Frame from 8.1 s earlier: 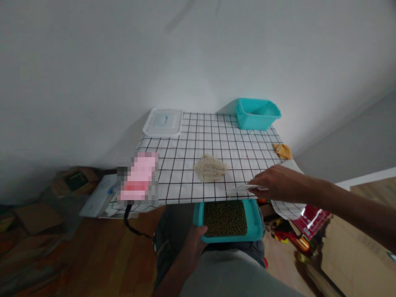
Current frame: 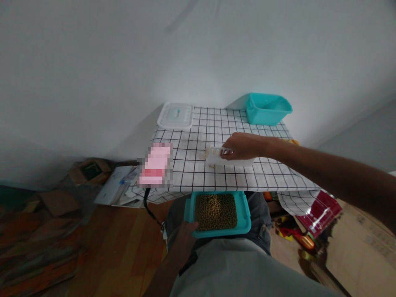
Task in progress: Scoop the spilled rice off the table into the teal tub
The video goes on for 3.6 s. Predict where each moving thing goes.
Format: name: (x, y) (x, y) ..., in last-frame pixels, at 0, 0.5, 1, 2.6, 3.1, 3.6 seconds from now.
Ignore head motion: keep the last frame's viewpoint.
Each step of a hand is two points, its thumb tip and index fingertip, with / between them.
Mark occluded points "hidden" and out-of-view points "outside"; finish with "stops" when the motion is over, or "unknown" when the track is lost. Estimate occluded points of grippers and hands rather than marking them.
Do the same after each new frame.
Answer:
teal tub of beans: hidden (217, 214) hidden hidden hidden (174, 169)
white slotted plastic scraper: (226, 157) (223, 161) (223, 166) (231, 126) (223, 143) (254, 137)
right hand: (225, 157)/(229, 156) (227, 163)/(231, 164) (231, 169)/(236, 171) (228, 119)/(230, 122) (231, 143)/(223, 142) (255, 140)/(252, 141)

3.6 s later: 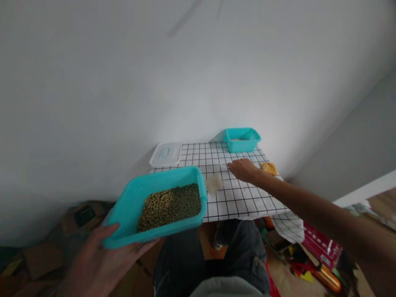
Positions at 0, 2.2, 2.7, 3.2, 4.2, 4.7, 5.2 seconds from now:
teal tub of beans: (160, 206) (247, 157) (251, 159) stops
teal tub of rice: (242, 139) (242, 139) (238, 136) (232, 131) (179, 201) (183, 204) (182, 215)
white slotted plastic scraper: (230, 167) (273, 160) (258, 133) (249, 127) (194, 217) (200, 217) (204, 227)
right hand: (229, 170)/(229, 170) (279, 150)/(276, 155) (261, 126)/(259, 129) (254, 119)/(251, 123) (208, 193)/(198, 200) (212, 199)/(206, 204) (218, 210)/(213, 211)

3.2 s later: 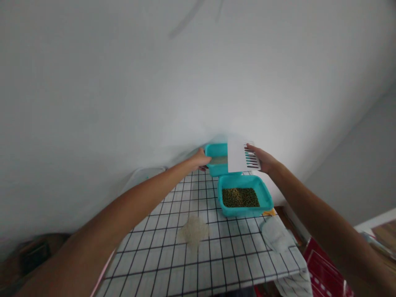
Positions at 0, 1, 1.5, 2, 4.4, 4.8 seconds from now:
teal tub of rice: (223, 158) (137, 281) (143, 283) outside outside outside
white slotted plastic scraper: (242, 156) outside outside outside (180, 243) (196, 228)
pile of white rice: (194, 232) (194, 232) (194, 232) (194, 232) (191, 252) (189, 251)
left hand: (217, 162)/(213, 155) (99, 296)/(111, 265) outside/(101, 277) outside outside outside
right hand: (247, 148)/(244, 152) outside outside/(174, 294) outside (184, 249)/(178, 239) (194, 236)/(197, 224)

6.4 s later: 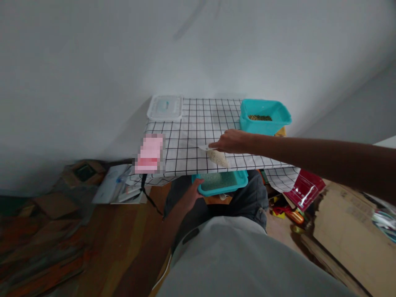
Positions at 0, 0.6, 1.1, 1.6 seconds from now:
white slotted plastic scraper: (207, 148) (210, 159) (213, 153) (206, 137)
right hand: (218, 149)/(211, 146) (220, 163)/(221, 161) (218, 158)/(219, 157) (212, 141)/(210, 139)

